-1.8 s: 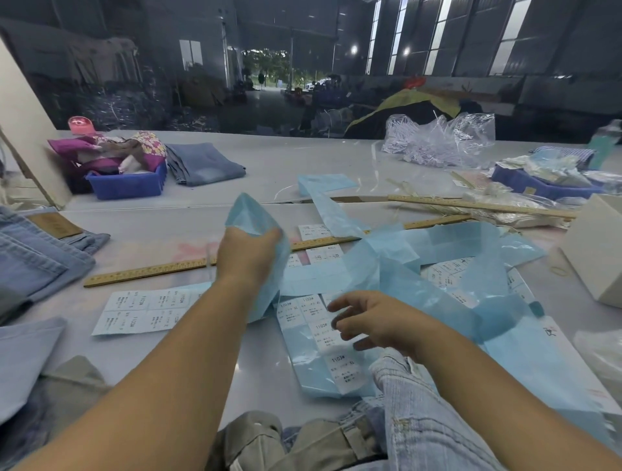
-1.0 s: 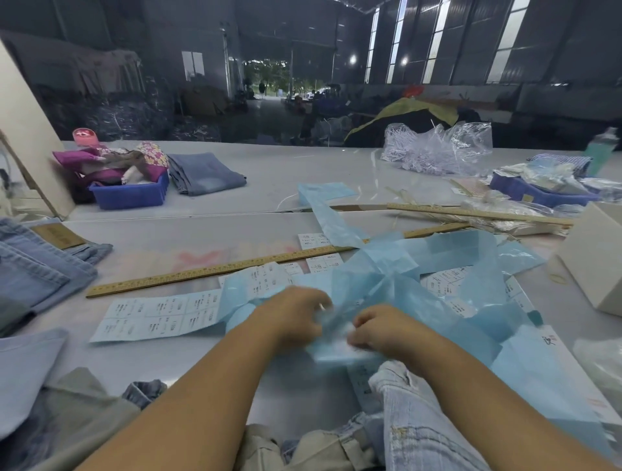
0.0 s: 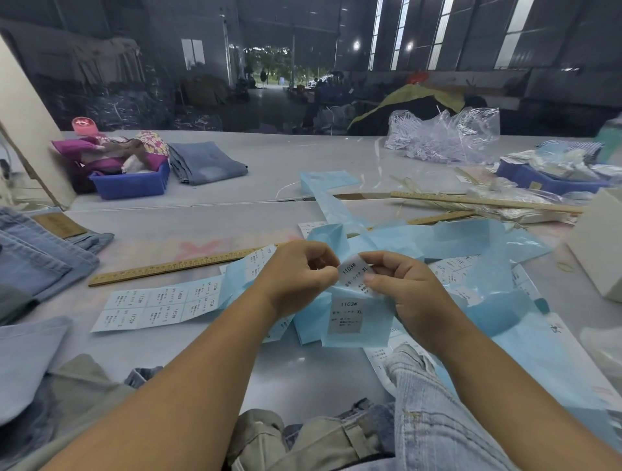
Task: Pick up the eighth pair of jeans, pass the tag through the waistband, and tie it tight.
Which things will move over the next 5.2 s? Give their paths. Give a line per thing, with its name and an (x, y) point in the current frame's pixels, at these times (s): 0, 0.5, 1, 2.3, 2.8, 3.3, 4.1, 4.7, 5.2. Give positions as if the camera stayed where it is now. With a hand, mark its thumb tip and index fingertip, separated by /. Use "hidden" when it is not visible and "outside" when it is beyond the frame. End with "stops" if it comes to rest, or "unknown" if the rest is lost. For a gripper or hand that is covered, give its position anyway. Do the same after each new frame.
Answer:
light blue label backing strip: (352, 303) (346, 294) (344, 293) (352, 313) (388, 297) (376, 303) (379, 271) (382, 264) (394, 264)
small white size sticker: hidden hidden hidden hidden hidden hidden (368, 273) (346, 272) hidden
left hand: (332, 274)/(343, 277) (319, 252)/(328, 258) (315, 250)/(326, 257) (344, 270)/(348, 262) (329, 282)/(341, 258) (362, 269)/(366, 282) (343, 274)/(351, 260) (326, 262)/(339, 250) (371, 262)/(360, 269)
right hand: (363, 278)/(352, 261) (345, 314)/(339, 279) (343, 313)/(340, 283) (369, 277)/(363, 256) (411, 324)/(403, 311) (366, 286)/(353, 270) (386, 250)/(368, 279) (368, 270)/(364, 279) (372, 266)/(360, 276)

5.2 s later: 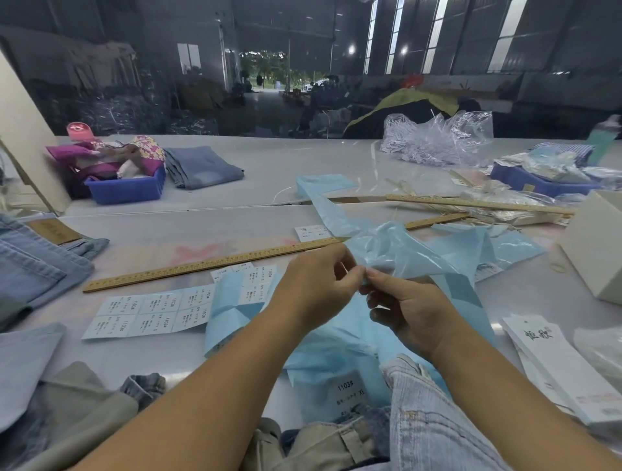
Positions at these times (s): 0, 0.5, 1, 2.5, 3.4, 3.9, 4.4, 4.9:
light blue label backing strip: (389, 267) (386, 266) (385, 265) (516, 313) stops
small white size sticker: hidden hidden hidden outside (557, 368) (562, 371) (562, 375) (572, 383)
white paper hang tag: (562, 364) (562, 364) (562, 364) (562, 364) (569, 373) (556, 374) (556, 373) (567, 379)
clear plastic bag of strings: (601, 352) (601, 352) (601, 352) (601, 352) (601, 352) (597, 356) (597, 361) (618, 358)
left hand: (365, 266)/(355, 273) (353, 281)/(349, 283) (348, 288)/(340, 292) outside (564, 354)/(541, 356) (554, 365)/(539, 355) (534, 356)/(527, 351) (539, 355)/(539, 353)
right hand: (366, 270)/(355, 280) (364, 269)/(345, 283) (360, 276)/(338, 288) outside (618, 404)/(618, 395) outside outside outside

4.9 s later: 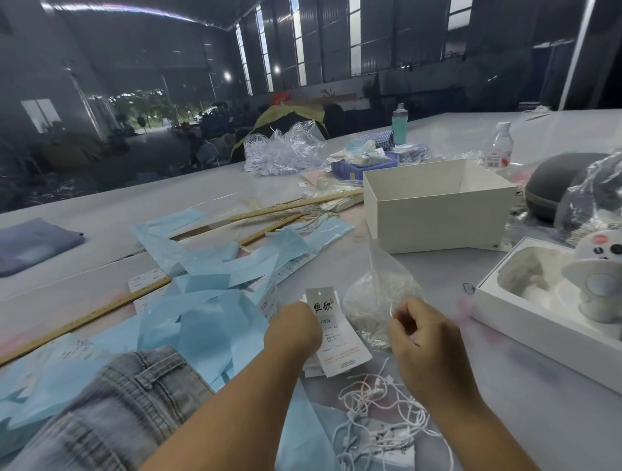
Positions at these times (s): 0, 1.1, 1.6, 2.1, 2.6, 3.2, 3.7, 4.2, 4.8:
small white size sticker: (330, 336) (319, 309) (318, 283) hidden hidden hidden hidden hidden hidden
white paper hang tag: (333, 333) (318, 298) (320, 280) (343, 296) (374, 317) (301, 249) (276, 402) hidden hidden
white tag string: (408, 330) (348, 311) (364, 207) (345, 223) (342, 251) (305, 242) (265, 310) hidden hidden
clear plastic bag of strings: (381, 299) (383, 276) (377, 325) (388, 345) (388, 354) (378, 301) (376, 346) outside outside
left hand: (305, 324)/(308, 322) (304, 301)/(307, 305) (299, 283)/(307, 286) (364, 294)/(381, 292) (356, 261)/(377, 258) (277, 211)/(297, 226) (273, 301)/(309, 335) unknown
right hand: (395, 321)/(402, 336) (348, 307)/(331, 300) (366, 193)/(352, 191) (336, 206)/(331, 203) (335, 241)/(332, 238) (373, 324)/(366, 344) (266, 293)/(221, 321) unknown

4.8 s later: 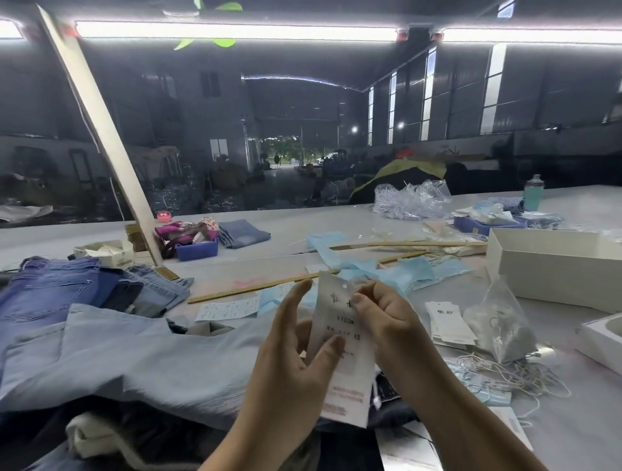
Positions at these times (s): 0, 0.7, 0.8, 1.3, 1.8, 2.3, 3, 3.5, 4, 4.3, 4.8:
small white size sticker: (343, 335) (322, 380) (330, 385) (348, 406) (352, 420) (382, 439) (333, 430) (348, 441) (367, 434) (381, 392) (395, 349)
white paper hang tag: (345, 352) (322, 380) (331, 385) (348, 396) (353, 410) (382, 436) (334, 425) (346, 426) (368, 415) (407, 387) (398, 340)
white tag string: (372, 384) (362, 341) (345, 304) (354, 320) (359, 331) (359, 351) (341, 354) (347, 358) (370, 350) (402, 318) (438, 310)
light blue jeans: (175, 364) (175, 364) (175, 364) (175, 364) (175, 364) (175, 364) (175, 364) (175, 364) (175, 364) (175, 364) (363, 329)
left hand: (346, 336)/(318, 275) (322, 338)/(334, 308) (333, 338)/(345, 305) (343, 358)/(357, 308) (347, 361)/(362, 328) (354, 375)/(373, 342) (334, 364)/(358, 349) (336, 364)/(362, 357) (366, 347)/(376, 355) (399, 306)/(408, 311) (375, 281)/(370, 280)
right hand: (353, 294)/(347, 307) (368, 302)/(365, 315) (356, 311)/(358, 321) (362, 332)/(370, 345) (359, 336)/(370, 350) (362, 354)/(368, 362) (340, 361)/(340, 380) (343, 359)/(361, 386) (370, 340)/(378, 347) (399, 317)/(395, 329) (419, 293)/(421, 301)

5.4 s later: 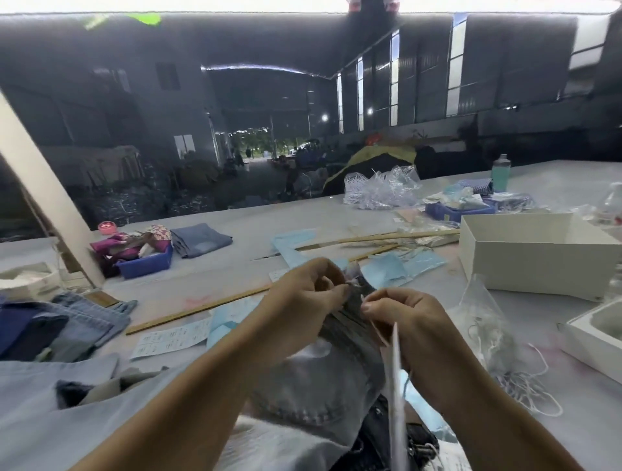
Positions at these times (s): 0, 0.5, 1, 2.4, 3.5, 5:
small white size sticker: hidden hidden hidden hidden (254, 442) (301, 441)
white paper hang tag: (397, 398) outside outside outside (251, 469) (307, 459)
white tag string: (374, 325) outside (144, 464) (253, 379) (255, 354) (284, 336)
light blue jeans: (306, 388) (174, 462) outside outside outside outside
left hand: (355, 287)/(352, 293) (187, 390)/(205, 399) (187, 435)/(199, 457) (225, 412)/(243, 409) (254, 349)/(257, 372) (286, 357)/(293, 357)
right hand: (360, 308)/(362, 324) (169, 427)/outside (184, 451)/outside (235, 355)/(245, 357) (263, 365)/(250, 348) (296, 369)/(324, 373)

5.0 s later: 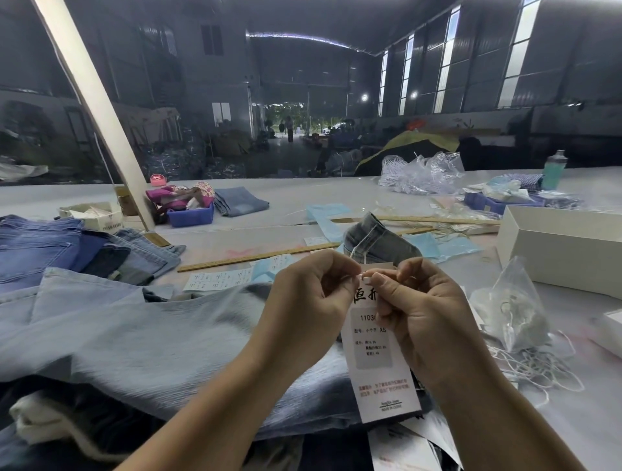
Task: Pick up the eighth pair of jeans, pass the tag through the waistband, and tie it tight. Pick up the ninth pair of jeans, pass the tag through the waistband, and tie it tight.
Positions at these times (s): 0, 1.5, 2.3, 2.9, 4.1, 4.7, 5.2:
white paper hang tag: (375, 350) (374, 351) (393, 347) hidden hidden hidden hidden
light blue jeans: (185, 350) (185, 350) (194, 365) (163, 361) (79, 309) (63, 322) (63, 322)
dark blue jeans: (39, 253) (39, 253) (39, 253) (39, 253) (39, 253) outside outside
left hand: (357, 278)/(365, 277) (368, 287)/(357, 286) (294, 327)/(284, 300) (146, 345)/(121, 314) (77, 276)/(71, 291) outside (86, 258)/(61, 274)
right hand: (373, 281)/(398, 285) (360, 282)/(391, 293) (367, 280)/(367, 265) (313, 299)/(297, 298) (64, 349)/(84, 334) (76, 291)/(98, 283) (132, 235)/(120, 249)

